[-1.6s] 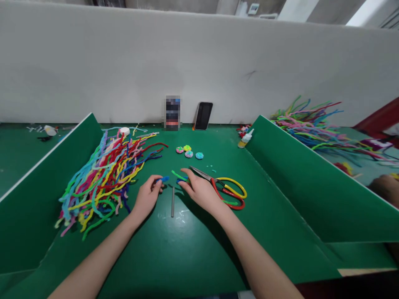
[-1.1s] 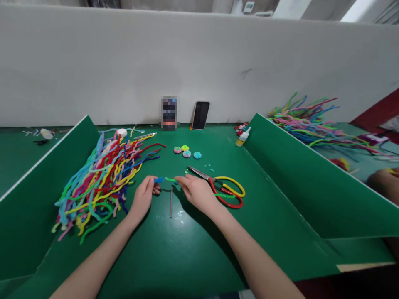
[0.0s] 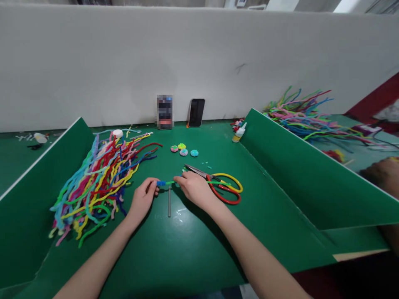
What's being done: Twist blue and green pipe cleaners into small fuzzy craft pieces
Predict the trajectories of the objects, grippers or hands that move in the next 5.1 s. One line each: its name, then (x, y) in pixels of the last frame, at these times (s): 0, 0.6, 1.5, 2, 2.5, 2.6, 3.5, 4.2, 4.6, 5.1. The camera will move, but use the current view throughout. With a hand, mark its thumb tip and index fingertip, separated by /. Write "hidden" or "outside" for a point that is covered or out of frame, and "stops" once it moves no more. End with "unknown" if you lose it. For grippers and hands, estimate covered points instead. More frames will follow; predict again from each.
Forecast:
blue pipe cleaner coil: (160, 184) (163, 184) (161, 184) (164, 189) (165, 190) (165, 190) (177, 190) (176, 189) (176, 186) (176, 183)
green pipe cleaner with blue coil: (178, 184) (193, 185) (193, 185) (192, 188) (186, 189) (186, 187) (180, 182) (182, 179) (217, 195) (181, 178)
left hand: (157, 181)/(160, 183) (161, 185)/(162, 183) (160, 184)/(161, 183) (164, 187)/(166, 187) (162, 187)/(165, 180) (161, 185)/(164, 179) (163, 187)/(165, 177) (174, 166)/(174, 167) (208, 161)/(205, 163) (177, 160)/(179, 160)
right hand: (180, 182)/(175, 181) (179, 182)/(173, 182) (178, 183)/(175, 185) (173, 187)/(171, 190) (167, 193)/(166, 189) (168, 192)/(166, 190) (179, 192)/(178, 193) (177, 190)/(175, 186) (177, 187)/(173, 182) (175, 185)/(176, 187)

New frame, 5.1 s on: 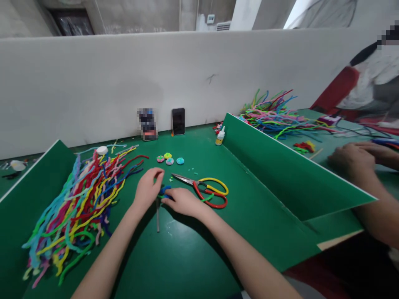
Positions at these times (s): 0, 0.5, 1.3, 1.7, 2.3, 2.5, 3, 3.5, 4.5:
blue pipe cleaner coil: (164, 197) (167, 191) stops
green pipe cleaner with blue coil: (168, 190) (174, 182) (176, 182) (174, 180) (188, 176) (187, 178) (196, 178) (190, 188) (184, 179)
red and yellow scissors: (204, 188) (204, 188) (204, 188) (204, 188) (204, 188) (204, 188) (207, 194) (206, 198) (205, 201)
left hand: (162, 173)/(165, 173) (167, 194)/(167, 190) (164, 190)/(164, 188) stops
right hand: (162, 199)/(165, 200) (174, 182)/(172, 189) (171, 182)/(171, 177) (175, 180)/(174, 179) (186, 174)/(182, 171) (187, 178)/(181, 169) (192, 180)/(183, 171) (180, 177)/(172, 172) (181, 177)/(177, 170)

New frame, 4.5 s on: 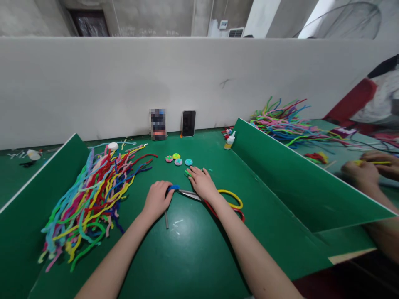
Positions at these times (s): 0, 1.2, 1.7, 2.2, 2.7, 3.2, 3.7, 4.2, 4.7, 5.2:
blue pipe cleaner coil: (174, 188) (173, 188) (172, 186) (151, 193) (154, 197) (157, 199) (158, 200) (159, 202) (156, 200) (155, 200)
green pipe cleaner with blue coil: (192, 179) (208, 174) (216, 185) (182, 190) (170, 197) (170, 198) (174, 199) (174, 201) (173, 197) (172, 197)
left hand: (173, 189)/(173, 188) (174, 189)/(174, 188) (172, 187)/(172, 186) (152, 194)/(150, 192) (154, 199)/(153, 196) (157, 201)/(158, 198) (158, 201)/(159, 200) (159, 204)/(161, 203) (156, 201)/(156, 199) (157, 202)/(157, 201)
right hand: (190, 177)/(186, 170) (202, 168)/(198, 162) (210, 160)/(203, 160) (178, 187)/(174, 189) (172, 196)/(167, 197) (169, 197)/(165, 200) (168, 199)/(164, 200) stops

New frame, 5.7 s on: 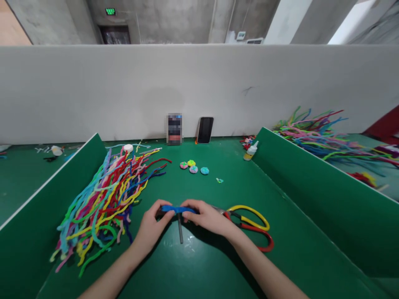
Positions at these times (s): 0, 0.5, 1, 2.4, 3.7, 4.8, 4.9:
green pipe cleaner with blue coil: (187, 209) (187, 208) (187, 210) (188, 213) (181, 213) stops

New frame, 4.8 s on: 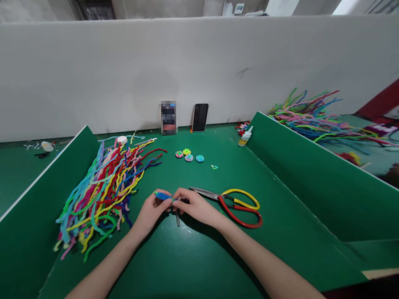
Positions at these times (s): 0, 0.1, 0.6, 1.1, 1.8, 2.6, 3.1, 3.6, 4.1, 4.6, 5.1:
blue pipe cleaner coil: (163, 196) (161, 194) (153, 191) (149, 189) (143, 184) (165, 193) (170, 201) (162, 224) (163, 221) (165, 222) (170, 228)
green pipe cleaner with blue coil: (175, 201) (174, 200) (171, 199) (173, 197) (167, 198) (176, 210) (177, 211) (173, 217) (173, 217) (176, 214) (179, 213)
left hand: (173, 198)/(170, 197) (171, 196)/(168, 195) (173, 200)/(170, 196) (163, 190)/(160, 192) (171, 196)/(168, 197) (171, 199)/(173, 197) (175, 204)/(179, 200) (176, 202)/(175, 206) (174, 203)/(173, 209) (175, 203)/(174, 206) (181, 213)/(179, 217)
right hand: (172, 203)/(172, 205) (173, 204)/(171, 203) (174, 203)/(170, 204) (183, 200)/(185, 209) (177, 203)/(178, 213) (180, 195)/(174, 191) (178, 195)/(179, 198) (175, 200)/(174, 205) (175, 201)/(174, 206) (175, 200)/(172, 201) (177, 197)/(173, 197)

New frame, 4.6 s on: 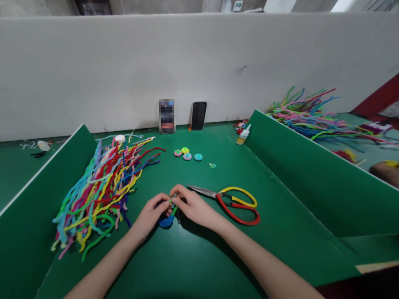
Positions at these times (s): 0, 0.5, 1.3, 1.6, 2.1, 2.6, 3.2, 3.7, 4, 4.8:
blue pipe cleaner coil: (163, 221) (168, 226) (172, 215) (168, 214) (172, 213) (177, 211) (172, 211) (166, 205) (162, 202) (162, 204)
green pipe cleaner with blue coil: (174, 213) (176, 211) (185, 198) (182, 193) (178, 189) (183, 189) (181, 189) (177, 190) (182, 189) (185, 193)
left hand: (173, 202)/(172, 205) (179, 211)/(177, 215) (179, 203)/(176, 206) (176, 202)/(173, 206) (178, 206)/(179, 211) (182, 205)/(181, 209) (179, 203)/(178, 207) (177, 202)/(175, 206) (172, 199)/(171, 202) (171, 203)/(171, 207)
right hand: (173, 198)/(170, 200) (175, 195)/(171, 196) (192, 176)/(191, 175) (195, 172)/(194, 172) (176, 189)/(173, 198) (181, 183)/(183, 191) (181, 183)/(179, 186) (176, 201)/(168, 201) (172, 202)/(168, 200) (174, 207)/(172, 208)

